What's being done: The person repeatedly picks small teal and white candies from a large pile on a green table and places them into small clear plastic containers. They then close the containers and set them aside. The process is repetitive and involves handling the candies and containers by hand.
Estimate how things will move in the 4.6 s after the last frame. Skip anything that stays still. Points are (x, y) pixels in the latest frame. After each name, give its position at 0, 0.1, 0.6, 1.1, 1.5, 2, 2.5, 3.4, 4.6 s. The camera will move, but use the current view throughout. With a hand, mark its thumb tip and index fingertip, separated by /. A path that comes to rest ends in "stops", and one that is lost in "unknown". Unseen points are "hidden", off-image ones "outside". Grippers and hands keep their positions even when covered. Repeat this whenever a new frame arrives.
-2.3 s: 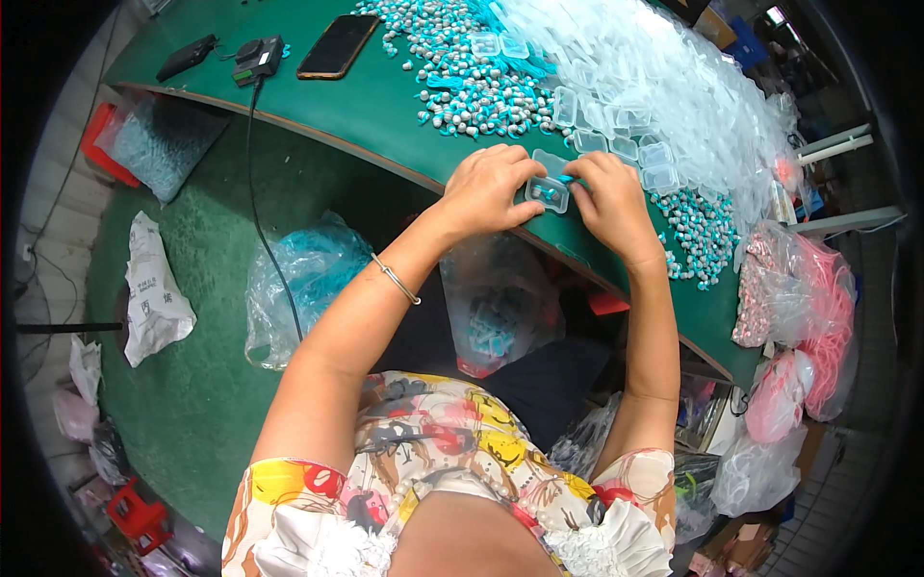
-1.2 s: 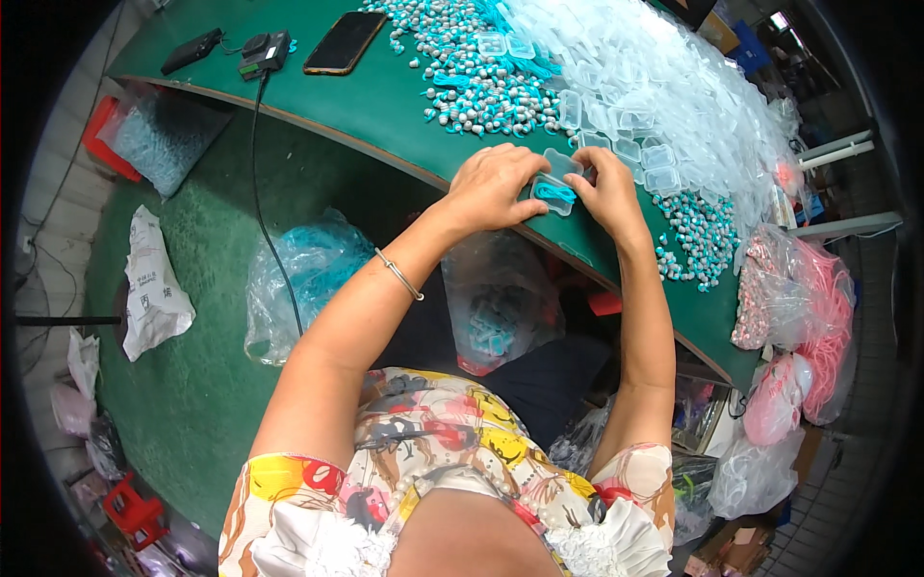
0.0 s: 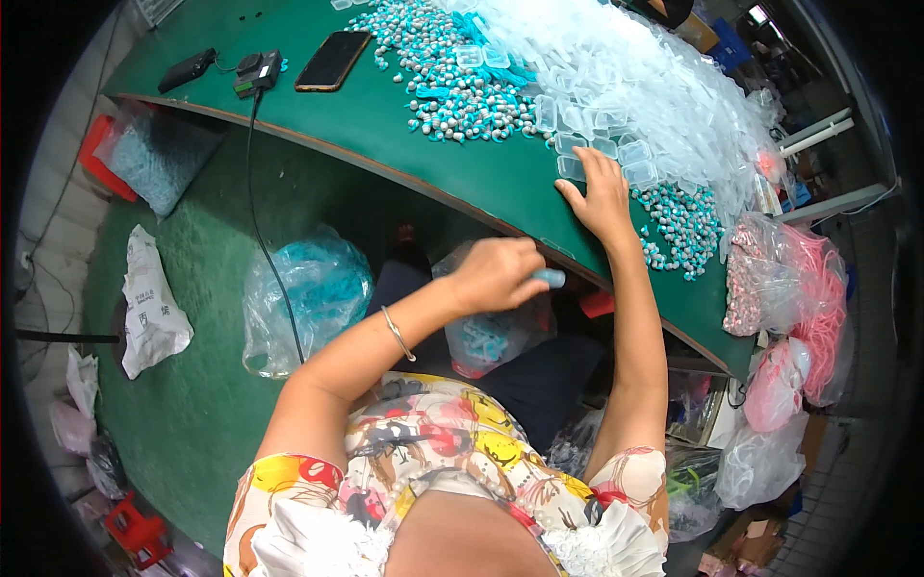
clear plastic container: (549, 278) (542, 298) hidden hidden hidden hidden hidden hidden hidden
clear plastic container: (572, 157) (568, 159) (571, 165) (549, 204) (552, 204) (553, 202) (554, 193) (560, 208) (552, 207)
left hand: (543, 287)/(534, 270) (536, 306)/(531, 288) (541, 148)/(543, 135) (537, 165)/(525, 159) (527, 166)/(528, 158) (549, 215)/(546, 206) (552, 214)/(548, 198) (550, 236)/(543, 203) (541, 234)/(542, 201)
right hand: (563, 175)/(577, 158) (556, 177)/(574, 159) (557, 186)/(576, 153) (543, 227)/(553, 210) (639, 230)/(643, 221) (566, 221)/(572, 209) (566, 215)/(558, 204) (524, 114)/(515, 107) (568, 216)/(566, 208)

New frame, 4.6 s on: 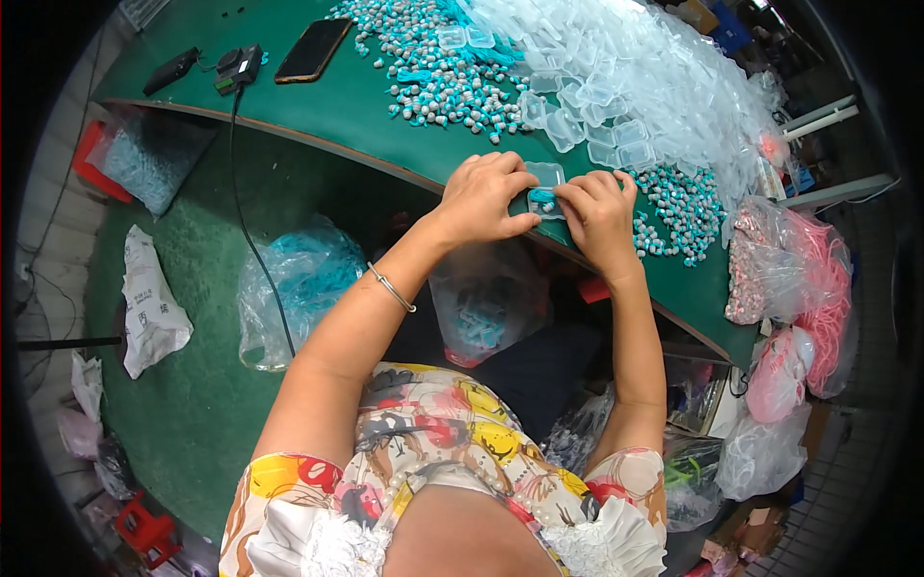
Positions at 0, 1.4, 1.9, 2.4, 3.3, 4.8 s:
clear plastic container: (544, 190) (545, 202) (533, 300) hidden hidden hidden
clear plastic container: (563, 130) (563, 130) (563, 143) (548, 188) hidden (567, 194)
left hand: (532, 219)/(533, 185) (537, 209)/(531, 194) (536, 287)/(533, 271) (403, 83)/(411, 75) (446, 77)/(446, 67) (539, 197)/(542, 172)
right hand: (561, 199)/(559, 191) (545, 214)/(548, 193) (564, 168)/(568, 160) (558, 215)/(560, 207) (513, 149)/(512, 143) (640, 233)/(642, 228)

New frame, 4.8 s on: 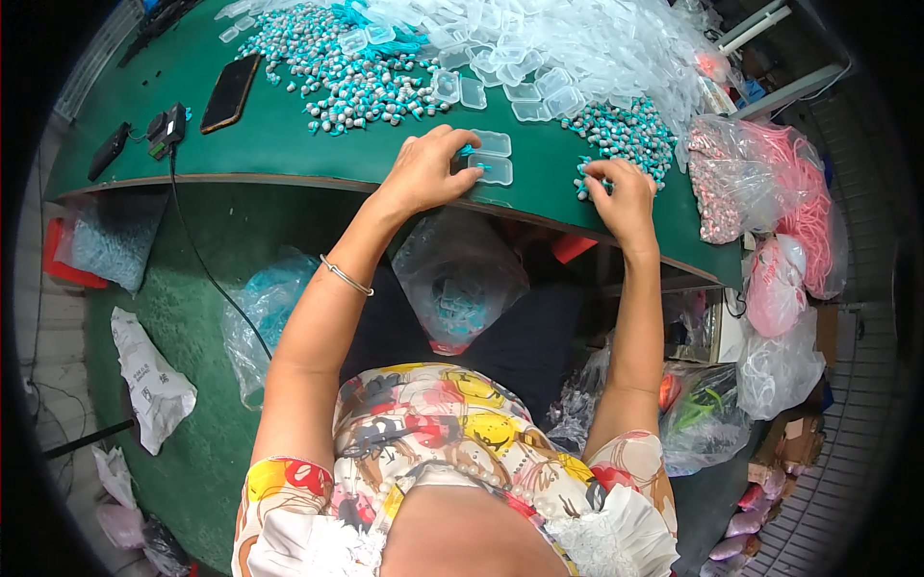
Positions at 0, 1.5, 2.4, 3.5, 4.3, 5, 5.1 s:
clear plastic container: (491, 157) (496, 160) (494, 158) (507, 266) hidden hidden hidden
clear plastic container: (459, 89) (459, 89) (459, 89) (460, 90) (492, 152) stops
teal strip bundle: (468, 150) (497, 153) (493, 161) hidden hidden hidden hidden
left hand: (474, 170)/(472, 144) (484, 163)/(498, 143) (487, 183)/(483, 135) (507, 269)/(495, 253) (454, 121)/(446, 117) (443, 147)/(443, 139) (448, 147)/(447, 138)
right hand: (588, 178)/(589, 172) (523, 143)/(516, 134) (504, 146)/(505, 129) (478, 115)/(482, 107) (530, 162)/(536, 158) (577, 155)/(582, 149) (583, 149)/(582, 145)

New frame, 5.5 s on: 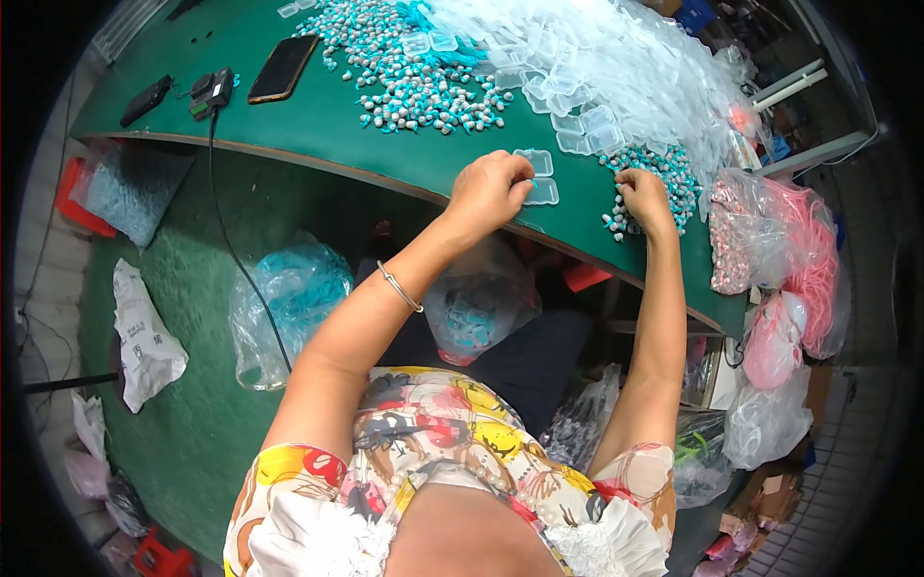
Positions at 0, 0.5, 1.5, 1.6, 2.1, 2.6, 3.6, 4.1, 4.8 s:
clear plastic container: (537, 177) (537, 176) (521, 179) (516, 175) (516, 177) (517, 178) (514, 175) (517, 175) (519, 183)
teal strip bundle: hidden hidden hidden hidden hidden (471, 53) (510, 180) (512, 183) (518, 186)
left hand: (527, 185)/(525, 174) (530, 196)/(527, 183) (513, 210)/(516, 177) (509, 207)/(510, 173) (511, 211)/(513, 175) (512, 211)/(513, 175) (507, 209)/(510, 171) (508, 209)/(510, 172) (508, 209)/(504, 165)
right hand: (621, 184)/(618, 179) (604, 172)/(606, 166) (504, 126)/(508, 125) (508, 111)/(513, 110) (469, 67)/(471, 63) (473, 81)/(476, 73) (524, 189)/(522, 172) (535, 188)/(532, 180) (537, 178)/(544, 169)

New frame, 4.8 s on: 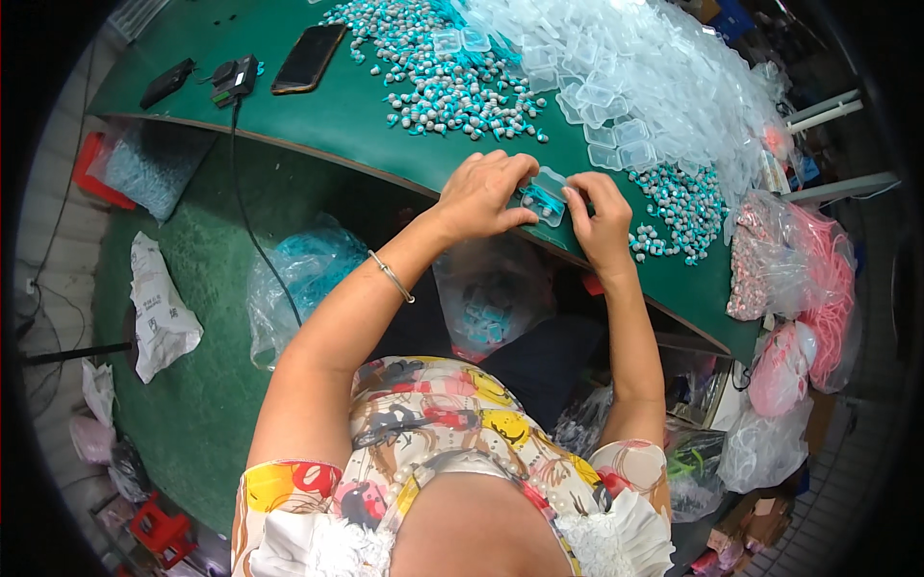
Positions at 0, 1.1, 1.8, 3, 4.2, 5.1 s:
clear plastic container: (546, 196) (541, 198) (536, 202) (544, 226) hidden hidden
clear plastic container: (602, 146) (602, 146) (602, 146) (602, 146) (602, 146) (559, 179)
left hand: (532, 220)/(532, 175) (520, 195)/(515, 188) (515, 241)/(522, 199) (537, 225)/(531, 217) (515, 154)/(519, 154) (552, 200)/(555, 190)
right hand: (564, 190)/(572, 182) (551, 207)/(561, 195) (544, 217)/(553, 204) (550, 212)/(550, 214) (645, 200)/(650, 207) (568, 205)/(571, 197)

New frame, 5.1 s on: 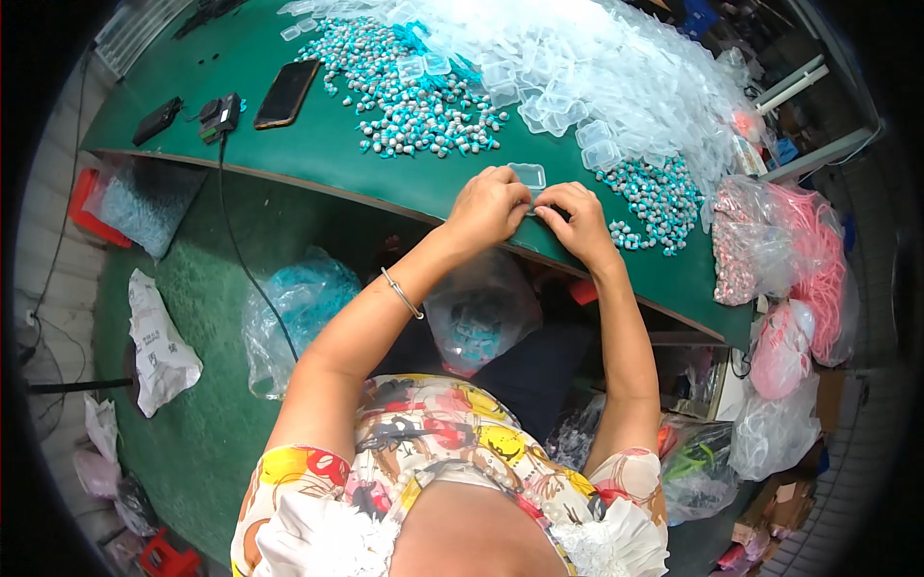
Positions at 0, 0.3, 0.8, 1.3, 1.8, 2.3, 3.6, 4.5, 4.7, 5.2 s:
clear plastic container: (527, 188) (526, 186) (522, 188) (524, 191) (521, 188) (521, 189) (526, 207) hidden hidden hidden
clear plastic container: hidden hidden hidden hidden hidden hidden (533, 112) (516, 199) stops
teal strip bundle: hidden hidden hidden (476, 81) (537, 185) (522, 198) hidden hidden hidden hidden
left hand: (523, 208)/(525, 199) (522, 217)/(527, 185) (517, 218)/(518, 186) (522, 219)/(520, 188) (514, 218)/(516, 183) (514, 220)/(514, 186) (519, 211)/(506, 208) (497, 147)/(496, 143) (490, 148)/(490, 145) (479, 177)/(480, 174)
right hand: (539, 211)/(541, 204) (540, 209)/(539, 202) (491, 93)/(481, 83) (493, 82)/(489, 77) (553, 185)/(549, 173) (544, 195)/(534, 183) (550, 124)/(549, 105) (550, 181)/(553, 164) (577, 190)/(577, 175) (607, 229)/(609, 224)

